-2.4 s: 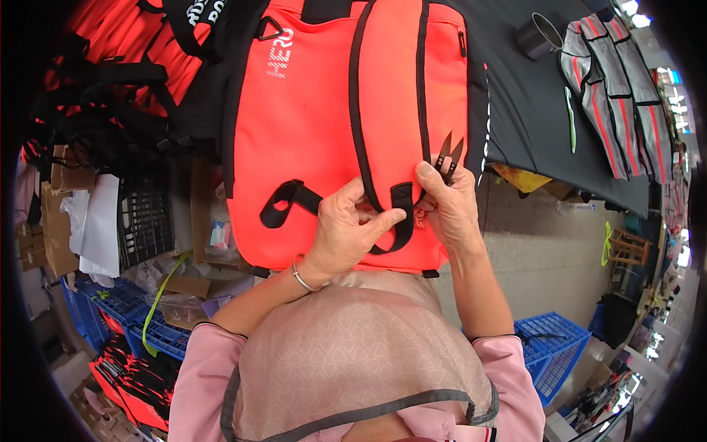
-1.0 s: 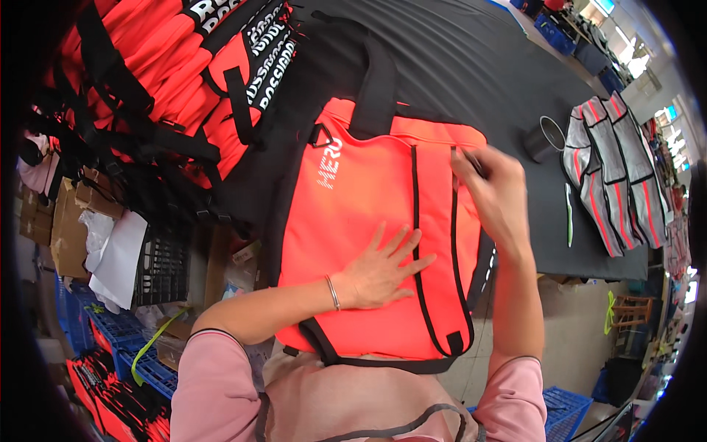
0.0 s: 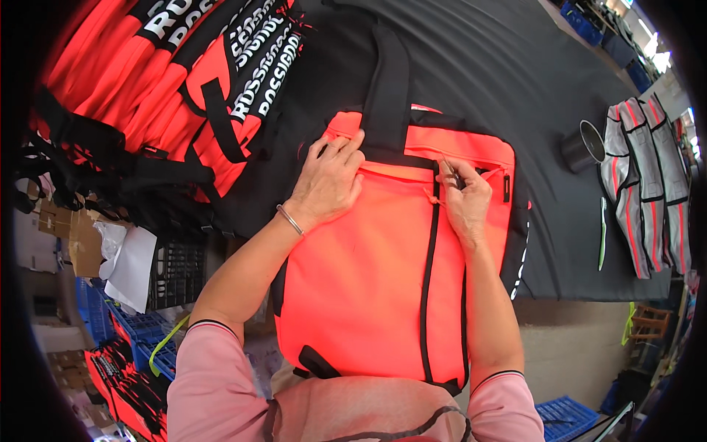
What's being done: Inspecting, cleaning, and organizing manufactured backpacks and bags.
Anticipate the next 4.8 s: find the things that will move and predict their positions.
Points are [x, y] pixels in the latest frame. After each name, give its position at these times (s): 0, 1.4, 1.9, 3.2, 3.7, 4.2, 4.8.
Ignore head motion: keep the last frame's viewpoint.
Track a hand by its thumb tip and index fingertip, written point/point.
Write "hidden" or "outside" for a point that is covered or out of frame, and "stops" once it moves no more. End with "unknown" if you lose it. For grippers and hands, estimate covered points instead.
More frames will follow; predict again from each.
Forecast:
neon orange HERO backpack: [392, 249] [367, 280] [385, 282] [393, 265] [393, 270] [387, 285] [383, 288]
black thread snips: [454, 175] [423, 272] [443, 298] [422, 323] [452, 312] [430, 326] [386, 327]
left hand: [361, 172]/[359, 159] [349, 170]/[354, 156] [394, 348]/[394, 330] [399, 325]/[403, 308] [383, 337]/[391, 333] [318, 390]/[331, 389] [326, 374]/[306, 346]
right hand: [441, 174]/[441, 160] [400, 272]/[401, 269] [414, 299]/[418, 297] [418, 326]/[431, 323] [441, 311]/[448, 302] [409, 338]/[407, 326] [365, 332]/[375, 339]

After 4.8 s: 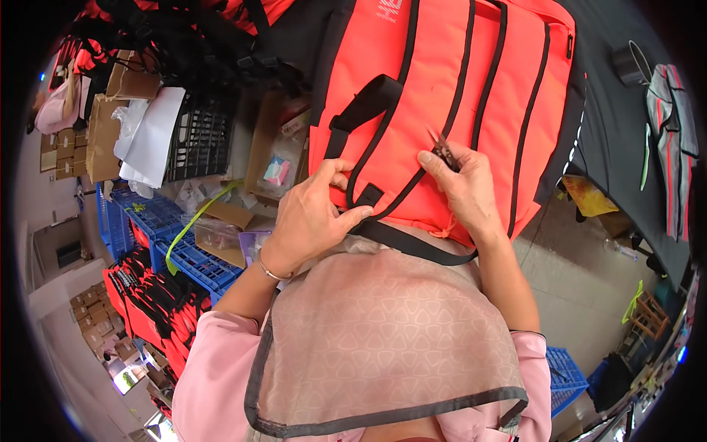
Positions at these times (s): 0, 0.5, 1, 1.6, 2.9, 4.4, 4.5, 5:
neon orange HERO backpack: [442, 110] [457, 94] [460, 90] [459, 86] [451, 90] stops
black thread snips: [444, 152] [496, 125] [493, 162] [489, 157] [445, 184] [502, 174] [495, 187] [490, 185]
left hand: [366, 210]/[346, 172] [416, 193]/[430, 171] [439, 178]/[445, 157] [451, 165]/[451, 146] [446, 115]/[438, 144] [429, 140]/[430, 161] [428, 136]/[431, 160] [429, 157]/[398, 170]
right hand: [420, 154]/[428, 170] [467, 125]/[472, 140] [482, 161]/[483, 153] [483, 166]/[505, 150] [450, 183]/[448, 157] [493, 177]/[501, 167] [484, 191]/[498, 181] [480, 191]/[494, 183]

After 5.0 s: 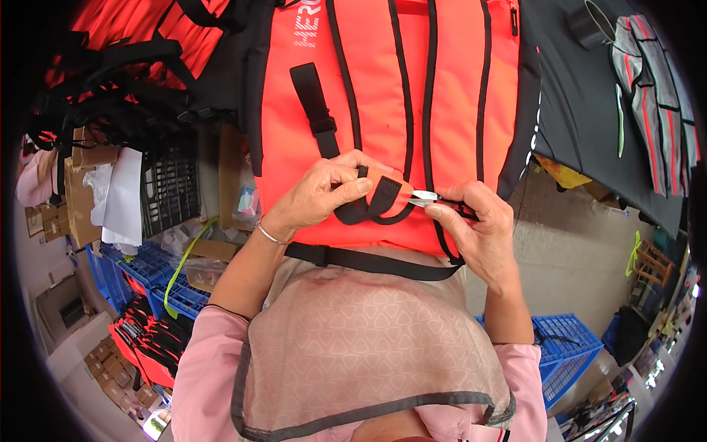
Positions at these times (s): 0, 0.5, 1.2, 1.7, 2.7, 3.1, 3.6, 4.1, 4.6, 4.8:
neon orange HERO backpack: [387, 110] [386, 113] [389, 114] [390, 116] [390, 116] [393, 113] [391, 112] [391, 116] [405, 110] [404, 107]
black thread snips: [440, 202] [431, 197] [433, 198] [446, 190] [440, 195] [471, 173] [442, 194] [456, 196] [472, 226] [465, 219]
left hand: [369, 186]/[343, 204] [372, 198]/[342, 211] [380, 206]/[358, 220] [387, 201]/[370, 214] [389, 202]/[375, 212] [389, 197]/[393, 199] [389, 194]/[391, 199] [397, 215]/[396, 201] [398, 202]/[414, 194] [398, 204]/[413, 195]
right hand: [428, 211]/[444, 198] [421, 206]/[440, 194] [423, 205]/[440, 197] [438, 194]/[445, 189] [426, 196]/[436, 195] [473, 176]/[465, 172] [432, 200]/[453, 193] [446, 202]/[463, 199] [458, 228]/[475, 227] [454, 220]/[471, 224]

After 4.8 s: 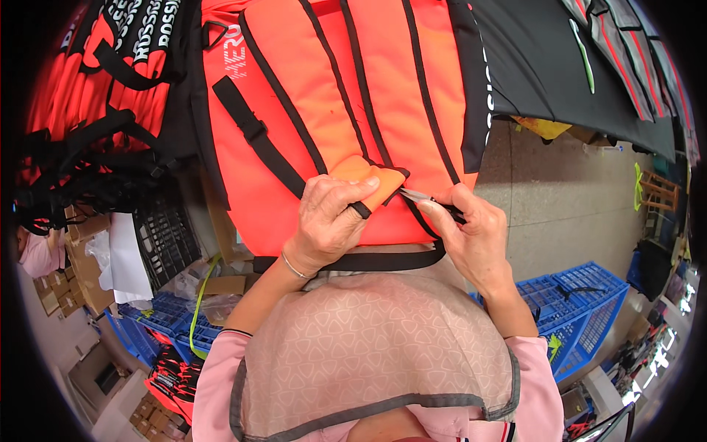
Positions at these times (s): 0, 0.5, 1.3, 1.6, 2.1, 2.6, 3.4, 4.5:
black thread snips: [433, 202] [429, 200] [416, 184] [400, 180] [497, 143] [396, 181] [407, 179] [406, 176]
right hand: [422, 206]/[441, 206] [418, 202]/[441, 209] [404, 186]/[404, 161] [411, 183]/[411, 168] [471, 139]/[474, 133] [410, 184]/[405, 165] [405, 184]/[407, 169] [409, 180]/[409, 169]

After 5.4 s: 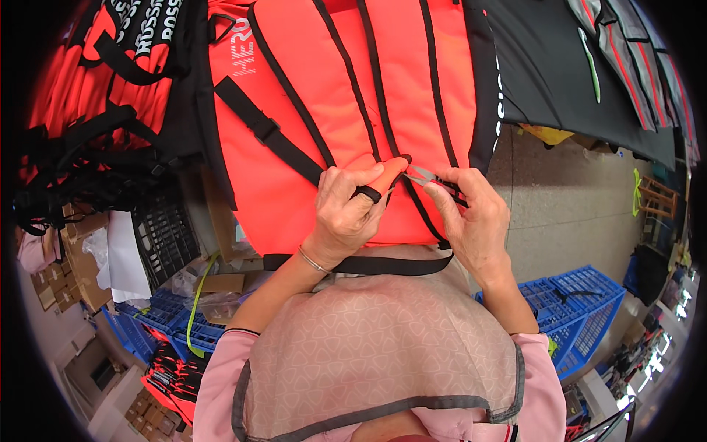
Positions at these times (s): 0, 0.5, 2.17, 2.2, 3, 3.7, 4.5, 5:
neon orange HERO backpack: [351, 110] [351, 112] [300, 146] [300, 146] [286, 127] [285, 146] [322, 98] [292, 94]
black thread snips: [436, 183] [414, 174] [343, 188] [321, 204] [314, 132] [227, 122] [349, 22] [313, 72]
left hand: [380, 190]/[391, 173] [378, 192]/[380, 187] [250, 258]/[234, 240] [243, 253]/[224, 236] [253, 190]/[262, 161] [246, 218]/[256, 229] [296, 211]/[261, 172] [283, 220]/[251, 185]
right hand: [425, 190]/[443, 178] [408, 181]/[411, 161] [335, 191]/[316, 178] [316, 207]/[292, 191] [296, 135]/[292, 135] [228, 136]/[253, 129] [321, 36]/[319, 44] [289, 96]/[285, 103]

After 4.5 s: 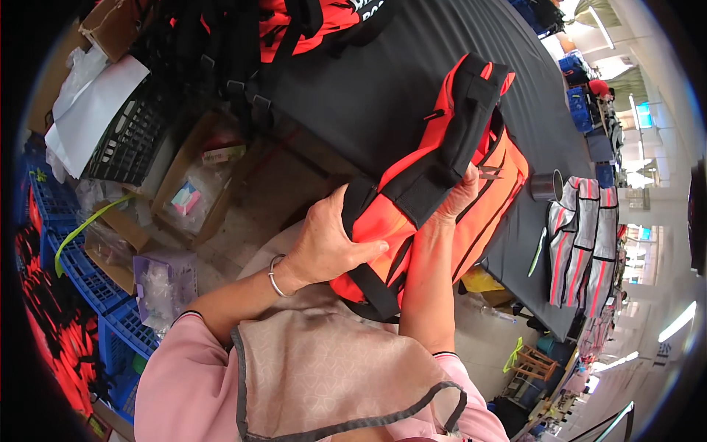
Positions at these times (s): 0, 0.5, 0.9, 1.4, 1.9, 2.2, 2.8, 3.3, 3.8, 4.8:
neon orange HERO backpack: [442, 193] [449, 185] [453, 182] [446, 182] [442, 179] [440, 178] [416, 196] [394, 181] stops
black thread snips: [484, 172] [449, 177] [429, 187] [415, 179] [402, 177] [401, 173] [416, 162] [438, 159] [530, 213] [518, 184]
left hand: [385, 244]/[375, 200] [344, 240]/[334, 194] [311, 130]/[288, 151] [398, 138]/[394, 110] [374, 117]/[383, 117] [372, 118]/[382, 118] [363, 149]/[369, 153] [317, 113]/[319, 116] [241, 115]/[243, 108] [254, 159]/[259, 159]
right hand: [463, 161]/[460, 165] [425, 173]/[416, 173] [403, 183]/[417, 202] [388, 170]/[386, 182] [378, 171]/[389, 191] [378, 166]/[386, 187] [395, 156]/[392, 164] [426, 160]/[419, 162] [525, 212]/[529, 207] [515, 189]/[521, 183]

